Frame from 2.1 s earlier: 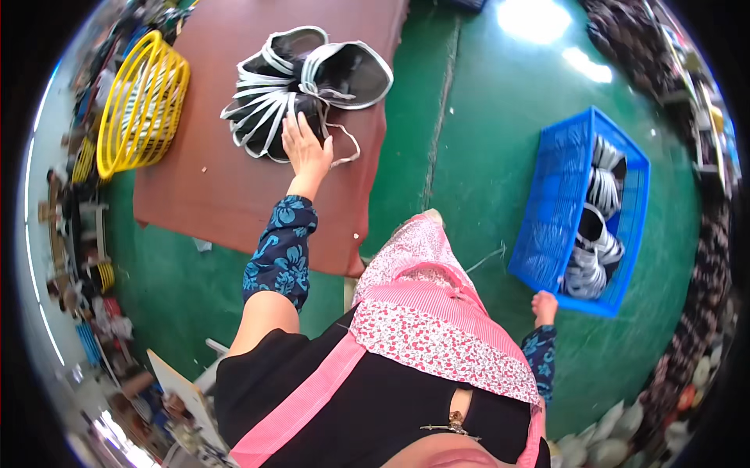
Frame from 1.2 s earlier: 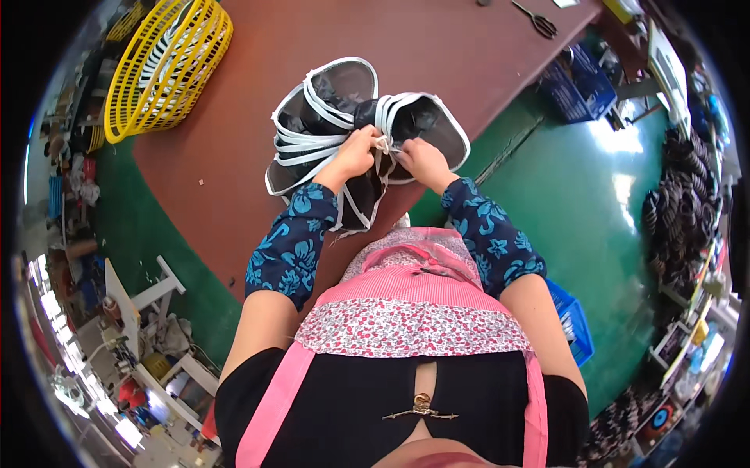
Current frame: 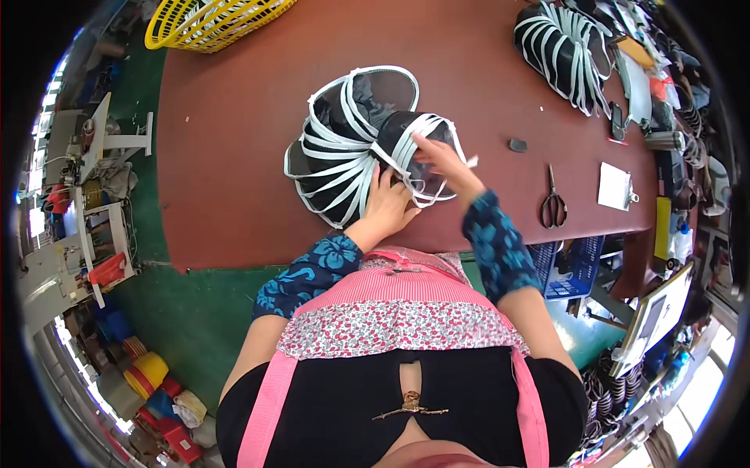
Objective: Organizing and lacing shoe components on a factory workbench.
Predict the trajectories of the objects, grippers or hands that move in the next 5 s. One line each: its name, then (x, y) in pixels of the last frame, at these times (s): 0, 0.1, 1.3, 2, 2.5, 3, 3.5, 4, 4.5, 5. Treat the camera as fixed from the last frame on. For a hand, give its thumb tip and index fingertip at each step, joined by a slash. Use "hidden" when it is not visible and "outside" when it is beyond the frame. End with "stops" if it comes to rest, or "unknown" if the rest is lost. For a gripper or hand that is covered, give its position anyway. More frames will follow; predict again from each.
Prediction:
stack of black shoe uppers with white trim: (366, 146) (371, 146) (360, 156) (360, 157) (363, 163) (363, 163) (354, 164) (349, 154) stops
white tie string: (404, 175) (404, 175) (383, 196) (374, 193) (411, 210) (515, 227) (336, 293) hidden hidden hidden
black scissors: (553, 201) (553, 201) (517, 201) (435, 207) (449, 204) (530, 179) stops
left hand: (416, 209)/(411, 188) (411, 217)/(407, 199) (395, 206)/(389, 208) (392, 205)/(388, 207) (423, 214)/(418, 213) (507, 240)/(498, 217) (331, 288)/(345, 285) (272, 231)/(275, 228) (279, 274)/(283, 272) (328, 242)/(338, 243)
right hand: (418, 138)/(416, 148) (411, 122)/(414, 125) (520, 215)/(516, 212) (440, 216)/(450, 222) (449, 212)/(459, 208) (488, 213)/(475, 210) (335, 238)/(325, 232) (250, 233)/(249, 230) (99, 229)/(109, 263) (370, 126)/(318, 227)

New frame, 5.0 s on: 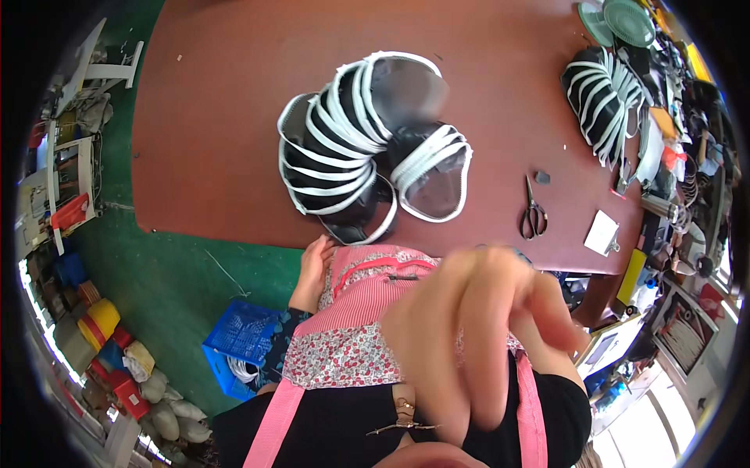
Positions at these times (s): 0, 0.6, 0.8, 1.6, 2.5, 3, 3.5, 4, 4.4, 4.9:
stack of black shoe uppers with white trim: (366, 146) (347, 142) (342, 144) (331, 130) (380, 161) (389, 199) (381, 206) (392, 203) stops
second stack of black shoe uppers with white trim: hidden hidden hidden hidden (459, 161) (451, 140) stops
small dark rubbing block: (541, 177) (541, 177) (541, 177) (541, 177) (541, 177) (555, 176) (566, 176) (448, 225) (414, 239) (416, 239)
left hand: (322, 237)/(330, 238) (315, 224)/(324, 209) (317, 209)/(333, 195) (281, 177)/(297, 165) (427, 263)/(423, 230) (404, 268)/(397, 262) (426, 248)/(408, 231) (429, 262)/(420, 233) (416, 253)/(409, 248) (423, 263)/(414, 243)
right hand: (591, 347)/(492, 405) (441, 90)/(456, 87) (418, 50)/(428, 44) (308, 118)/(326, 106) (489, 187)/(453, 174) (543, 180)/(549, 170) (567, 170)/(580, 171) (449, 234)/(447, 225) (413, 240)/(425, 241) (419, 228)/(427, 235)

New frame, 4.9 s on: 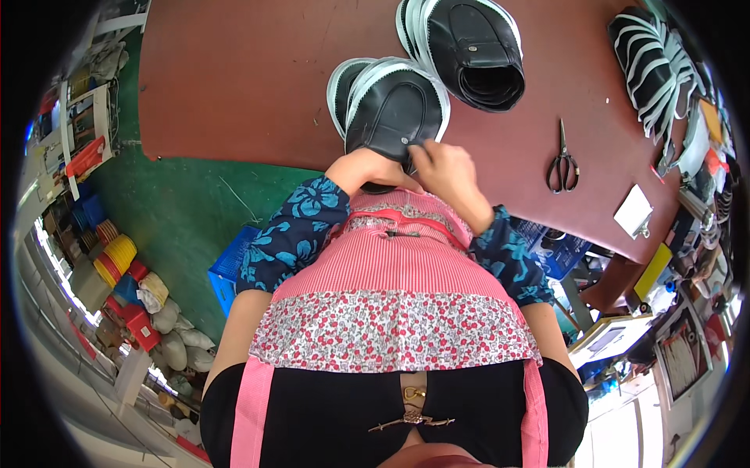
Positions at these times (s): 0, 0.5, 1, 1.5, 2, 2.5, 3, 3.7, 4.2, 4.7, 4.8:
stack of black shoe uppers with white trim: (390, 115) (390, 113) (389, 119) (389, 117) (390, 113) (385, 110) (381, 108) (371, 109) (374, 121) (389, 128) (388, 125)
small dark rubbing block: (412, 159) (404, 160) (405, 169) (412, 172) (437, 123) (461, 110) hidden hidden (479, 152) (449, 143) (453, 142)
black shoe upper with white trim: (395, 117) (389, 117) (389, 122) (391, 121) (391, 117) (388, 116) (390, 115) (390, 115) (393, 124) (326, 132) (319, 124)
left hand: (420, 190)/(414, 166) (408, 198)/(401, 173) (406, 205)/(404, 178) (407, 204)/(407, 177) (414, 200)/(401, 169) (414, 197)/(401, 176) (415, 183)/(400, 159) (413, 184)/(404, 156) (393, 199)/(388, 187) (282, 149)/(296, 147) (272, 151)/(284, 146)
right hand: (414, 146)/(426, 156) (408, 157)/(416, 164) (409, 159)/(411, 176) (411, 167)/(417, 181) (444, 121)/(445, 131) (456, 108)/(457, 120) (396, 105)/(408, 111) (381, 100)/(398, 105) (479, 145)/(472, 151) (437, 151)/(436, 151) (437, 148)/(436, 148)

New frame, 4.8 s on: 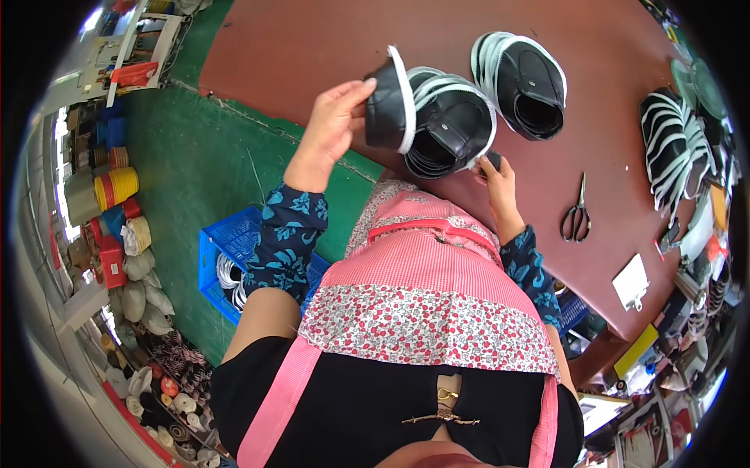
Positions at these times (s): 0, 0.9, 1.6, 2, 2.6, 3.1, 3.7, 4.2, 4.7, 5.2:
stack of black shoe uppers with white trim: (448, 123) (443, 112) (430, 107) (432, 106) (436, 108) (436, 116) (434, 119) (438, 118) stops
small dark rubbing block: (492, 160) hidden hidden hidden hidden (490, 154) (470, 132) (481, 142) (491, 153) (497, 169)
black shoe upper with white trim: (389, 103) (353, 69) stops
black shoe upper with white trim: (452, 128) (451, 122) (444, 124) (446, 122) (444, 105) (399, 51) (391, 19) stops
black shoe upper with white trim: hidden hidden hidden hidden hidden (439, 118) (440, 121) (443, 121) (444, 116) (358, 63)
left hand: (368, 81)/(375, 86) (428, 132)/(437, 143) (439, 140)/(445, 144) (440, 134)/(444, 148) (418, 115)/(432, 126) (386, 92)/(387, 82) (426, 157)/(416, 138) (419, 142)/(406, 149) (443, 174)/(436, 161) (346, 114)/(345, 109)
right hand: (481, 156)/(479, 158) (430, 123)/(441, 134) (427, 119)/(440, 120) (436, 95)/(451, 102) (448, 125)/(454, 132) (496, 141)/(485, 151) (463, 126)/(467, 132) (417, 117)/(426, 119) (488, 144)/(492, 154) (500, 157)/(492, 170)

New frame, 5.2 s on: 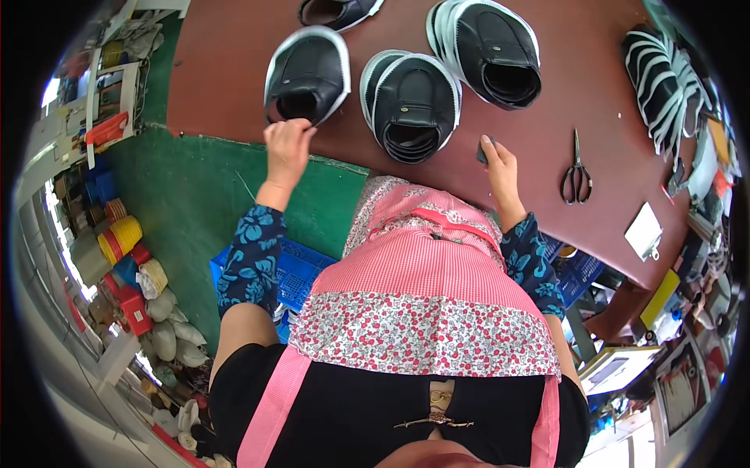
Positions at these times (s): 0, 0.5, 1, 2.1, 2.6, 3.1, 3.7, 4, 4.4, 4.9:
stack of black shoe uppers with white trim: (412, 105) (412, 105) (412, 105) (414, 97) (411, 95) (411, 95) (411, 95) (411, 95) (411, 95) (401, 94)
small dark rubbing block: (484, 151) (467, 153) (474, 133) hidden (468, 124) (468, 122) (475, 126) (465, 128) (464, 126) (440, 111)
black shoe upper with white trim: (313, 75) (313, 75) (313, 75) (313, 75) (313, 75) (319, 53) (331, 30) stops
black shoe upper with white trim: (340, 12) (354, 11) (275, 40) (271, 44) (271, 44) (271, 44) (271, 44) (271, 44) hidden hidden
black shoe upper with white trim: (307, 76) (332, 11) (264, 53) (263, 54) (263, 54) (263, 54) (263, 54) (263, 54) hidden hidden
black shoe upper with white trim: (416, 108) (416, 108) (416, 108) (405, 102) (248, 63) (249, 73) stops
black shoe upper with white trim: hidden hidden hidden hidden (421, 104) (421, 104) (421, 100) (418, 99) (334, 28) (283, 31)
left hand: (312, 129)/(309, 125) (327, 31)/(328, 17) (273, 84)/(258, 72) (417, 141)/(417, 136) (256, 92)/(257, 84) (328, 81)/(324, 77) (422, 144)/(422, 131) (412, 147)/(407, 136) (343, 71)/(331, 65) (388, 116)/(408, 127)
right hand: (485, 138)/(480, 153) (464, 142)/(467, 158) (475, 119)/(466, 125) (436, 104)/(445, 114) (470, 112)/(469, 113) (469, 111)/(461, 113) (479, 114)/(468, 117) (470, 114)/(458, 115) (469, 112)/(455, 114) (438, 104)/(445, 112)

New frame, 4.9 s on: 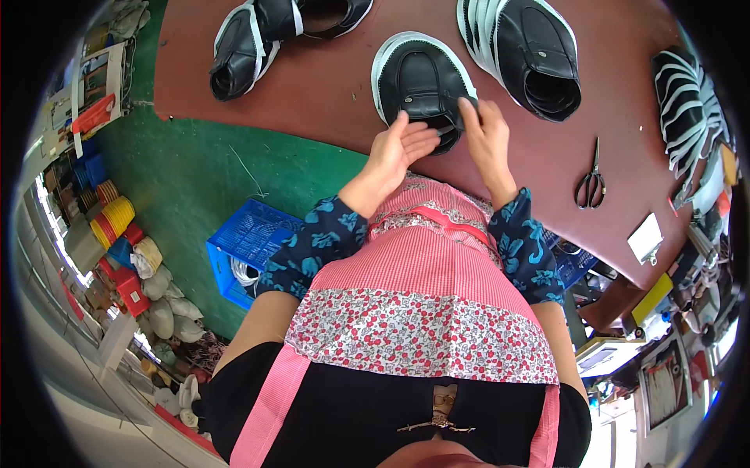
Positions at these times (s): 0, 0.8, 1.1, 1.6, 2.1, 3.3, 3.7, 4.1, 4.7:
second stack of black shoe uppers with white trim: (525, 54) (525, 54) (525, 54) (525, 54) (525, 54) (523, 48) (497, 35) (478, 77) (474, 75)
small dark rubbing block: (464, 111) (481, 115) (487, 117) (484, 112) (478, 121) (574, 94) (543, 97) hidden hidden
black shoe upper with white trim: (425, 92) (439, 91) (435, 94) (222, 69) (242, 47) stops
black shoe upper with white trim: hidden hidden hidden (431, 91) (430, 94) outside stops
left hand: (406, 113)/(426, 124) (416, 102)/(435, 113) (457, 158)/(445, 146) (222, 93)/(215, 87) (412, 141)/(405, 130) (454, 34)/(461, 21) (513, 106)/(497, 93) (497, 163)/(499, 148) (495, 147)/(473, 139)
right hand: (463, 103)/(469, 112) (447, 132)/(457, 142) (494, 101)/(480, 107) (490, 98)/(478, 107) (483, 109)/(470, 115) (586, 85)/(572, 85) (553, 88)/(539, 90) (463, 120)/(477, 123) (497, 53)/(506, 66)

